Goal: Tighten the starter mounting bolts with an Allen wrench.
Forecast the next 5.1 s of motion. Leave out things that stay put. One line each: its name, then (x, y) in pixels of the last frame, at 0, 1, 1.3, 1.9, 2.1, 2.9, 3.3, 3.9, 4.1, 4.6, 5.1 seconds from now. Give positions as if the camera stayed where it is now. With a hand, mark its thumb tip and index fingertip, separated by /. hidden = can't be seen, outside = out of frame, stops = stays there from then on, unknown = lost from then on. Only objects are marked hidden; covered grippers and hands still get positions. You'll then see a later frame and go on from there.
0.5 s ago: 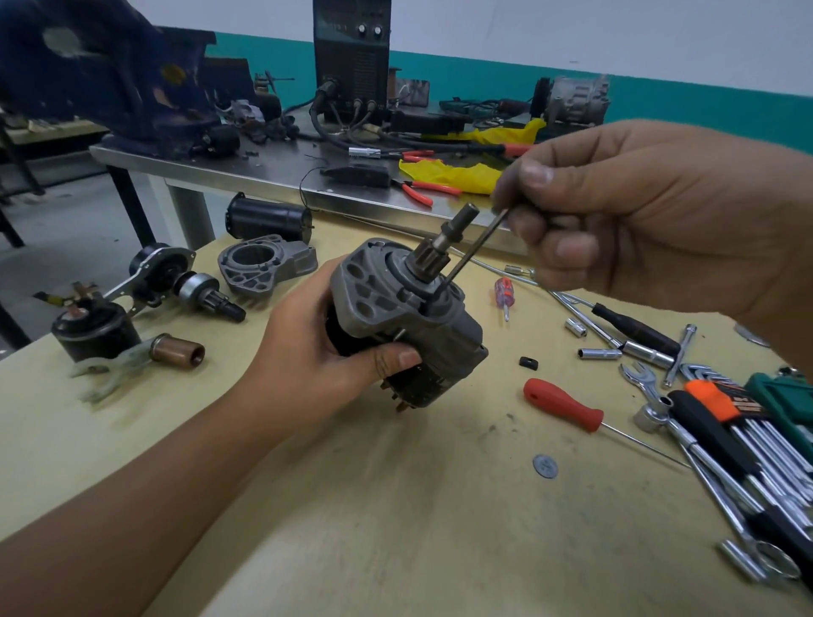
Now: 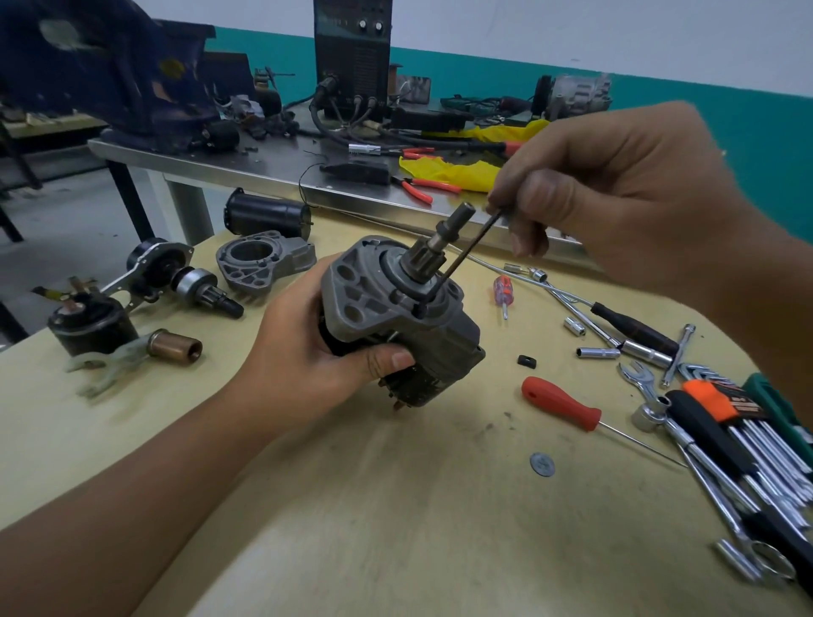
black and gray starter motor: (399, 315) (409, 312) (418, 303) (456, 304) (456, 309) (446, 303) (453, 303) (570, 250) (564, 237) (555, 227) (684, 314)
dark Allen wrench: (470, 249) (627, 179) (698, 436) (660, 451) (659, 453) (649, 455) (644, 455) hidden hidden hidden hidden
left hand: (400, 343)/(383, 267) (415, 333)/(385, 266) (421, 308)/(386, 272) (455, 301)/(462, 259) (460, 305)/(465, 266) (440, 284)/(451, 280) (439, 288)/(454, 251) (509, 298)/(539, 268) (529, 279)/(549, 264) (505, 292)/(531, 267) (581, 381)/(561, 350)
right hand: (503, 176)/(488, 194) (688, 63)/(672, 141) (799, 395)/(766, 444) (669, 551)/(678, 468) (659, 532)/(672, 448) (657, 515)/(665, 451) (652, 485)/(671, 469) (587, 333)/(548, 316) (524, 410)/(571, 309) (601, 328)/(578, 280) outside/(666, 324)

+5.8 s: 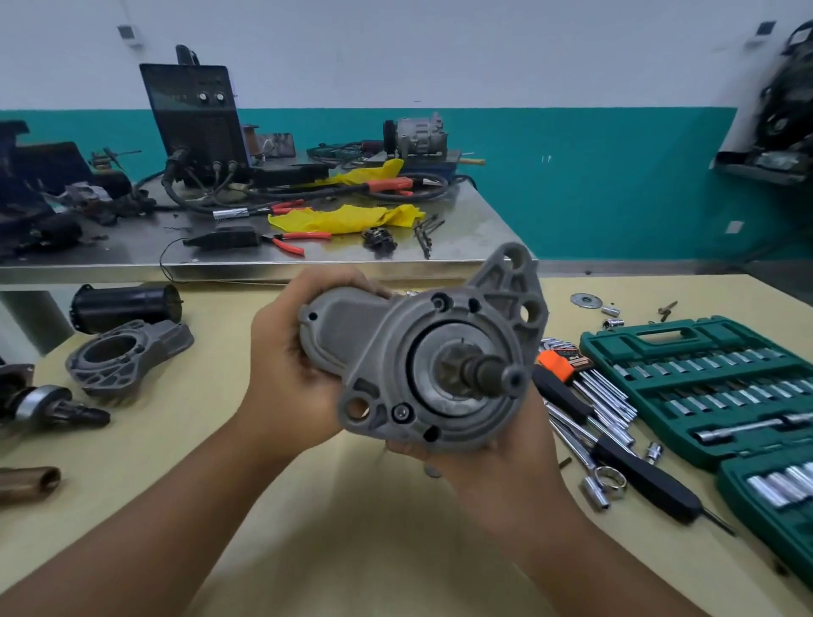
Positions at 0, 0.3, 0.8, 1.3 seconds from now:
black and gray starter motor: (429, 356) (430, 358) (334, 322) (333, 341)
left hand: (424, 339)/(376, 277) (415, 378)/(396, 303) (308, 346)/(299, 317) (316, 367)/(307, 329)
right hand: (414, 399)/(408, 354) (456, 384)/(426, 365) (420, 406)/(423, 390) (438, 436)/(433, 425)

